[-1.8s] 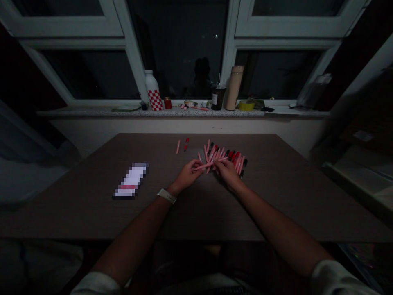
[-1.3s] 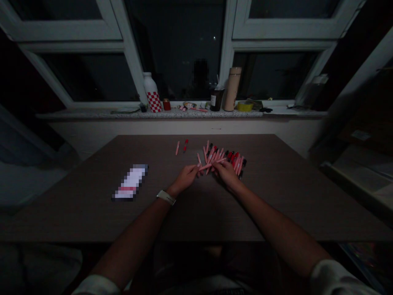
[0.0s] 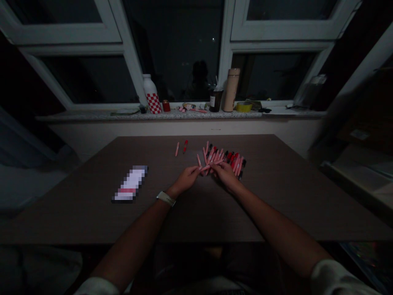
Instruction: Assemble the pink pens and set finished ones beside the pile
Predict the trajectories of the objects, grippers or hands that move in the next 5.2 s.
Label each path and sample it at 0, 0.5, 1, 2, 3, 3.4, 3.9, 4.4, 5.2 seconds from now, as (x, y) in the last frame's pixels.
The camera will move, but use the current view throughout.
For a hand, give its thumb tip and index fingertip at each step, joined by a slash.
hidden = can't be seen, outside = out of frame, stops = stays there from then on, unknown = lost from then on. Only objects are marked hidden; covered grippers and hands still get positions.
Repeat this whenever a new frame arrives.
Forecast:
pink pen barrel: (211, 165) (211, 165) (211, 166) (218, 161) (222, 160) (223, 159) (227, 158) (227, 158) (219, 161)
left hand: (203, 167)/(205, 175) (205, 170)/(204, 172) (203, 167)/(202, 175) (200, 170)/(204, 169) (199, 170)/(203, 171) (199, 170)/(202, 169) (195, 170)/(197, 171) (193, 172)/(197, 172) (191, 171)/(193, 170)
right hand: (209, 162)/(211, 169) (209, 163)/(210, 169) (208, 163)/(210, 170) (210, 162)/(212, 165) (213, 161)/(216, 161) (214, 160)/(217, 160) (218, 158)/(221, 159) (219, 158)/(221, 160) (211, 164)/(212, 165)

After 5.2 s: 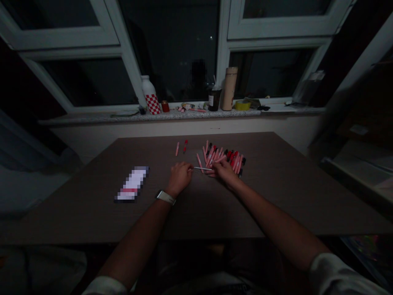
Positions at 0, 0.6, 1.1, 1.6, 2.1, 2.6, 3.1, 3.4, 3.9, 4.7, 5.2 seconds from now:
pink pen barrel: (219, 160) (220, 160) (219, 161) (215, 163) (213, 164) (211, 166) (211, 167) (211, 166) (212, 164) (210, 169) (205, 174)
left hand: (192, 170)/(193, 169) (195, 172)/(200, 167) (196, 174)/(199, 166) (193, 173)/(197, 171) (203, 177)/(203, 173) (204, 178)/(202, 174) (202, 178)/(202, 175) (203, 176)/(202, 175) (198, 173)/(199, 173) (185, 165)/(185, 162) (188, 169)/(189, 168)
right hand: (211, 163)/(211, 163) (213, 162)/(213, 162) (212, 163)/(212, 164) (208, 166)/(209, 166) (205, 167)/(207, 169) (203, 171)/(207, 171) (203, 171)/(205, 172) (203, 171)/(205, 171) (206, 169)/(209, 170) (204, 172)/(205, 174) (202, 180)/(202, 178)

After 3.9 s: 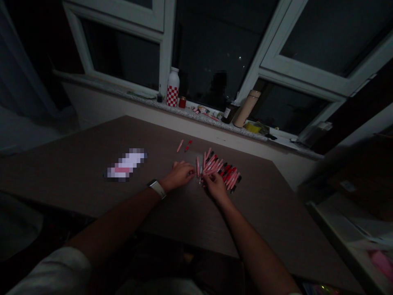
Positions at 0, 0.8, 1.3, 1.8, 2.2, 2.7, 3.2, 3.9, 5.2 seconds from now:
pink pen barrel: (211, 171) (207, 175) (200, 179) stops
thin white ink refill: (200, 175) (195, 176) (194, 176) (194, 176) (193, 174) (193, 168) (196, 171) (198, 171) (204, 170)
left hand: (195, 175)/(195, 176) (184, 163)/(185, 161) (186, 168)/(187, 167) (189, 170)/(190, 170) (192, 175)/(192, 174) (192, 167)/(191, 168) (194, 170)/(196, 171) (194, 169)/(196, 170) (195, 170)/(201, 169)
right hand: (203, 174)/(205, 176) (201, 176)/(200, 178) (195, 183)/(196, 181) (197, 179)/(201, 172) (203, 173)/(205, 169) (209, 171)/(207, 170) (201, 181)/(197, 177) (203, 178)/(202, 177) (205, 173)/(203, 172)

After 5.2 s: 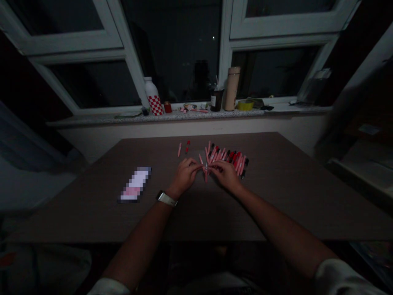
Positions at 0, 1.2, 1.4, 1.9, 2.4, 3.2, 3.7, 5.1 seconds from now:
pink pen barrel: (206, 175) (206, 175) (206, 175) (206, 175) (206, 175) (206, 175) (206, 175) (213, 164)

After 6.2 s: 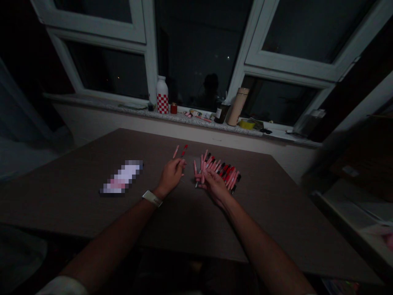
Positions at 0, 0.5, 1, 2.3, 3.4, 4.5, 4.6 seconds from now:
pink pen barrel: (210, 170) (210, 168) (210, 171) (197, 185) (210, 177) (215, 172) (215, 171)
thin white ink refill: (198, 182) (198, 182) (198, 182) (199, 177) (202, 174) (197, 168) (197, 169)
left hand: (184, 162)/(186, 165) (184, 174)/(184, 175) (184, 180)/(185, 181) (187, 174)/(188, 174) (186, 170)/(187, 169) (185, 165)/(184, 165) (185, 165)/(185, 165)
right hand: (204, 172)/(202, 172) (208, 171)/(212, 168) (206, 174)/(208, 173) (194, 188)/(198, 179) (206, 180)/(207, 183) (210, 173)/(209, 176) (210, 173)/(209, 176)

